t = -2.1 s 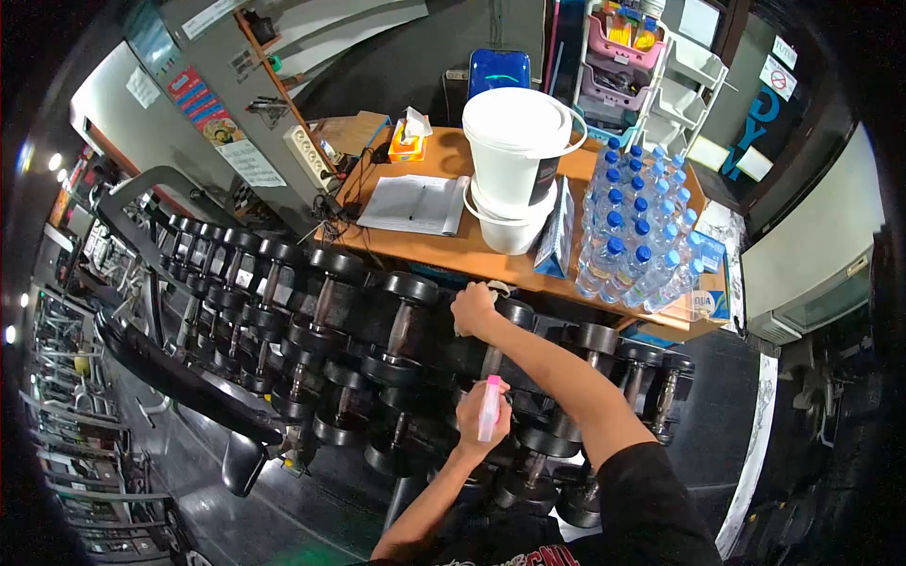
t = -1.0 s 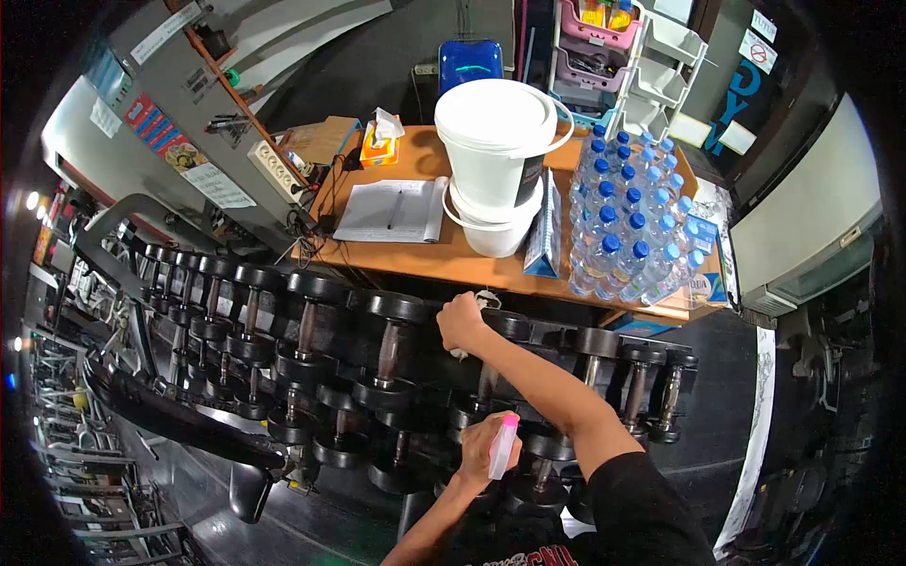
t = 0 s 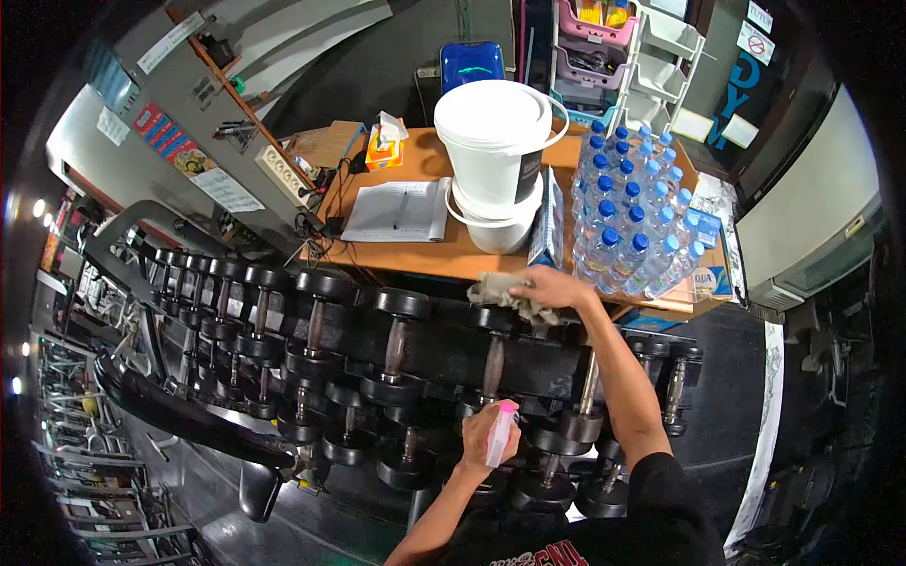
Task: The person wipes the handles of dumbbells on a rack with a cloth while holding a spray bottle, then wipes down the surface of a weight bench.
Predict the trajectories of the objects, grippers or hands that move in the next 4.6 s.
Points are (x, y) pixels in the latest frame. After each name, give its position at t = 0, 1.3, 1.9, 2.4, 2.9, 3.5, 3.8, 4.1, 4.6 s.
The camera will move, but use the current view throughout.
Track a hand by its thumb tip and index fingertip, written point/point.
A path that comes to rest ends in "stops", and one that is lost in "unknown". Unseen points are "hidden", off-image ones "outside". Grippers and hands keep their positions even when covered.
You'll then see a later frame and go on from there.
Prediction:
grey cleaning cloth: (503, 294) (599, 533) outside outside (580, 503) (520, 336) (543, 371) (519, 340) (457, 366)
spray bottle with pink nozzle: (500, 433) outside outside outside (465, 561) (452, 516) (441, 501) stops
left hand: (513, 414)/(512, 409) outside outside outside (488, 551)/(484, 551) (471, 502)/(468, 501) (461, 487)/(458, 487) stops
right hand: (511, 287)/(507, 282) (630, 536)/(621, 518) outside outside/(609, 565) (619, 498)/(598, 479) (528, 336)/(525, 321) (558, 355)/(547, 346) (530, 320)/(523, 318) (487, 352)/(474, 346)

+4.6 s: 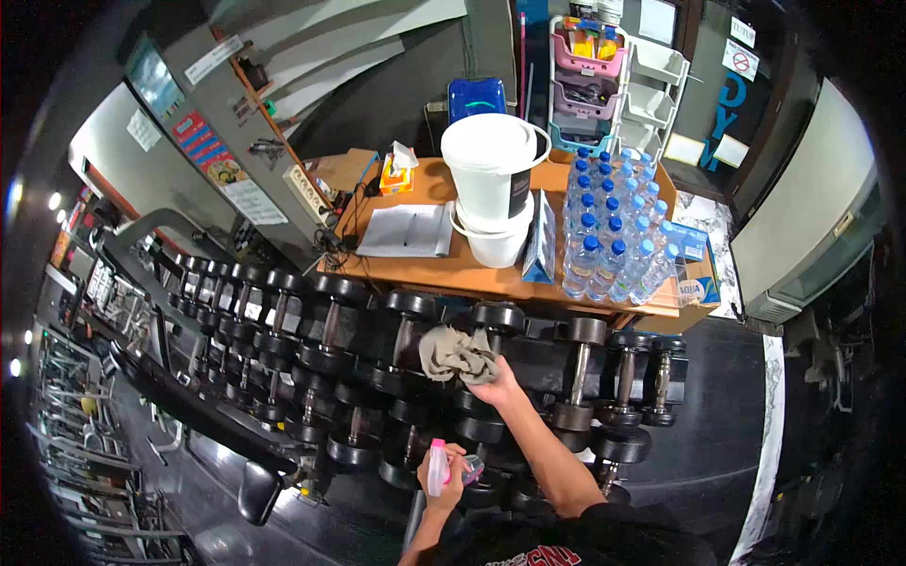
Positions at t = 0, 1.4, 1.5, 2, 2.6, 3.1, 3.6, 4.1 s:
grey cleaning cloth: (457, 355) (474, 387) (481, 377) (479, 368) (454, 375) (499, 386) (479, 406) (478, 405)
spray bottle with pink nozzle: (440, 467) (448, 485) (450, 485) (447, 487) (450, 484) (439, 491) (434, 529) (415, 537)
left hand: (459, 452)/(455, 452) (465, 473)/(462, 470) (467, 473)/(463, 472) (466, 472)/(462, 471) (467, 472)/(464, 469) (455, 480)/(452, 478) (454, 519)/(453, 518) (435, 530)/(432, 529)
right hand: (483, 343)/(472, 337) (489, 389)/(475, 372) (494, 374)/(486, 363) (489, 380)/(471, 364) (453, 380)/(454, 374) (509, 388)/(504, 370) (484, 414)/(482, 392) (483, 416)/(482, 393)

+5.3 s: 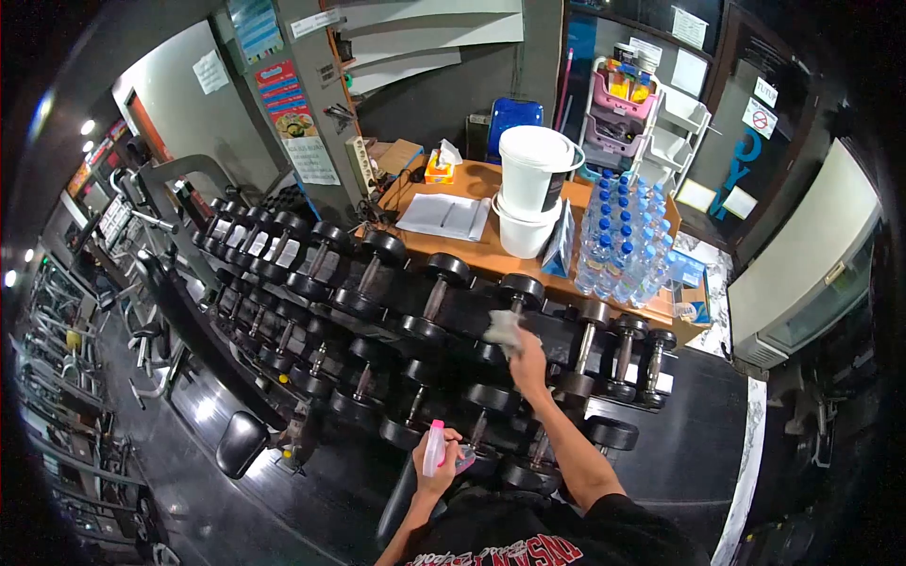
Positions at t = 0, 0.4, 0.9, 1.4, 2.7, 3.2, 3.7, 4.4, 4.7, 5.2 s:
grey cleaning cloth: (503, 331) (479, 340) (513, 352) (511, 345) (515, 401) (510, 379) (465, 376) (567, 389) (557, 415) (511, 447)
spray bottle with pink nozzle: (436, 449) (446, 452) (463, 444) (464, 452) (463, 446) (453, 452) (449, 451) (460, 453) (467, 457) (446, 474)
left hand: (455, 438)/(454, 436) (465, 437)/(460, 434) (480, 432)/(476, 429) (484, 438)/(480, 437) (482, 435)/(479, 432) (472, 439)/(468, 437) (467, 440)/(464, 436) (478, 444)/(477, 441) (484, 449)/(482, 444) (462, 470)/(461, 469)
right hand: (515, 343)/(515, 326) (469, 366)/(469, 361) (516, 377)/(505, 361) (519, 364)/(515, 344) (521, 398)/(520, 387) (525, 369)/(517, 363) (481, 364)/(473, 357) (583, 375)/(564, 369) (572, 389)/(555, 383) (526, 429)/(511, 425)

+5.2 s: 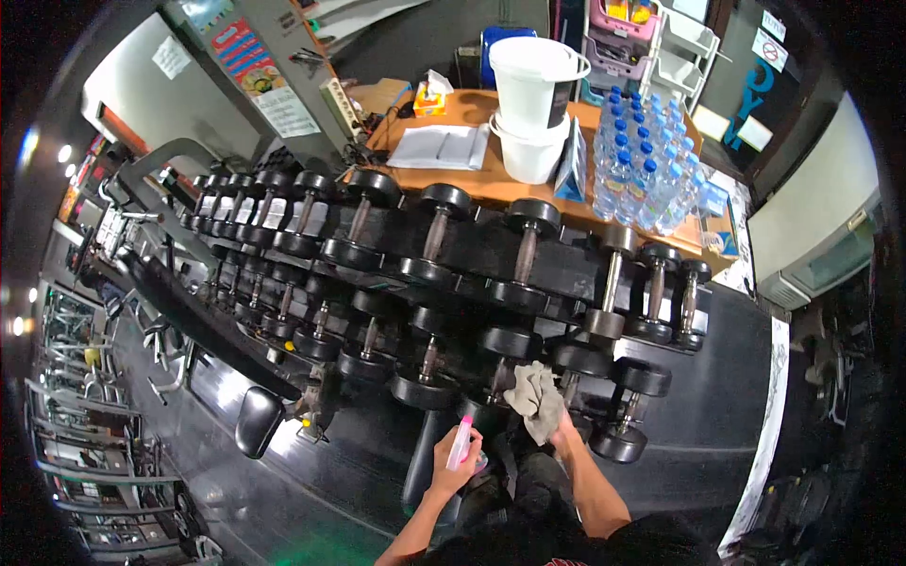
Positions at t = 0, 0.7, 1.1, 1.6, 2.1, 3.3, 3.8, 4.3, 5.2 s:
grey cleaning cloth: (535, 400) (500, 338) (481, 330) (536, 346) (532, 343) hidden hidden hidden (489, 318)
spray bottle with pink nozzle: (462, 443) (466, 425) (465, 424) (466, 429) (460, 431) (484, 420) (491, 392) stops
left hand: (480, 437)/(478, 436) (479, 417)/(479, 414) (480, 417)/(478, 414) (483, 423)/(481, 419) (478, 426)/(475, 422) (500, 414)/(498, 407) (504, 381)/(504, 377) (499, 376)/(496, 372) (500, 378)/(493, 374)
right hand: (551, 379)/(534, 375) (483, 350)/(477, 340) (485, 345)/(477, 332) (535, 346)/(544, 338) (539, 337)/(550, 328) (536, 326)/(539, 323) (537, 322)/(539, 319) (534, 322)/(537, 318) (513, 309)/(518, 302)

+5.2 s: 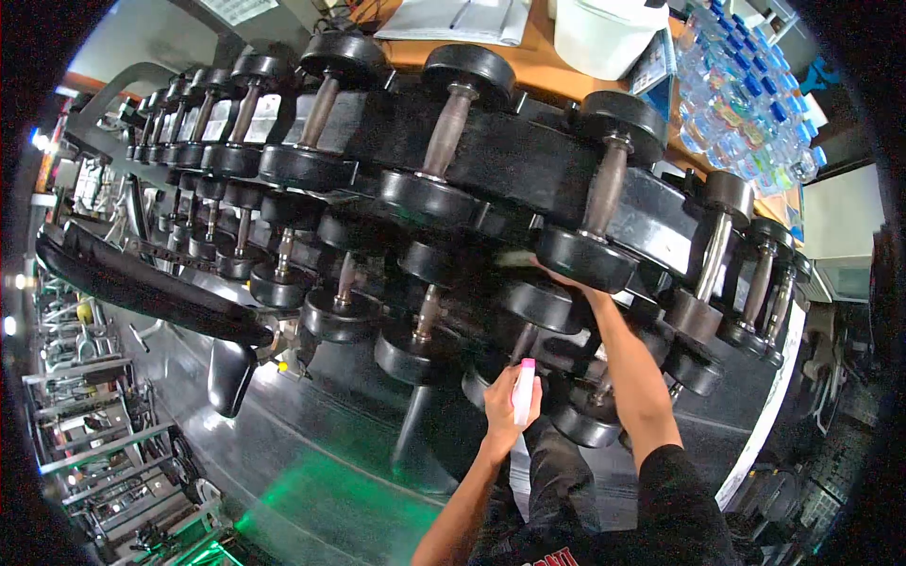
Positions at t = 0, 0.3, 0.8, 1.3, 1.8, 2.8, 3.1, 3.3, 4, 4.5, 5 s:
grey cleaning cloth: (517, 260) (513, 267) (504, 280) (529, 326) (555, 379) (480, 324) (509, 335) (583, 362) (515, 297) (582, 340) (514, 350)
spray bottle with pink nozzle: (524, 392) (519, 398) (500, 425) (485, 464) (445, 486) (440, 499) (438, 504) (423, 500) (420, 500) (450, 471) (458, 463)
left hand: (536, 374)/(527, 368) (533, 377)/(525, 378) (517, 400)/(511, 403) (505, 446)/(499, 446) (466, 470)/(460, 471) (463, 480)/(462, 480) (459, 484)/(458, 482) (442, 482)/(442, 478) (441, 482)/(438, 480) (471, 459)/(467, 456) (481, 447)/(476, 447)
right hand: (553, 252)/(558, 242) (555, 246)/(560, 235) (522, 268)/(511, 262) (549, 337)/(533, 332) (579, 363)/(564, 358) (504, 312)/(493, 301) (531, 338)/(521, 325) (600, 364)/(592, 347) (491, 323)/(494, 310) (585, 374)/(570, 365) (520, 353)/(507, 335)

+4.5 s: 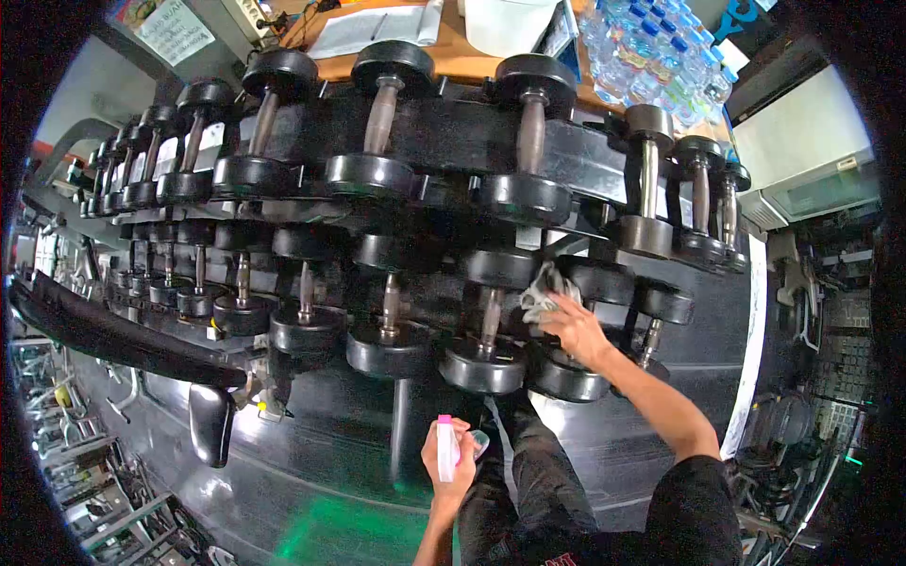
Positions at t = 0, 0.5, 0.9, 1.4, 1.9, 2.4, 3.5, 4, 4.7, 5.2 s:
grey cleaning cloth: (546, 294) (483, 320) (493, 344) (487, 324) (488, 306) (477, 329) (433, 331) (495, 351) (511, 351) (444, 348)
spray bottle with pink nozzle: (449, 447) (454, 436) (473, 441) (467, 445) (460, 457) (459, 450) (454, 446) (469, 449) (457, 464) (456, 476)
left hand: (467, 431)/(462, 427) (473, 414)/(468, 414) (494, 418)/(490, 422) (487, 423)/(482, 424) (477, 435)/(472, 431) (476, 423)/(473, 425) (470, 421)/(463, 425) (482, 429)/(480, 425) (470, 440)/(466, 441) (473, 454)/(470, 455)
right hand: (558, 327)/(541, 321) (489, 322)/(471, 306) (521, 352)/(497, 348) (510, 339)/(491, 328) (508, 325)/(488, 310) (474, 308)/(463, 300) (440, 341)/(431, 333) (515, 350)/(501, 351) (510, 347)/(498, 337) (448, 341)/(449, 334)

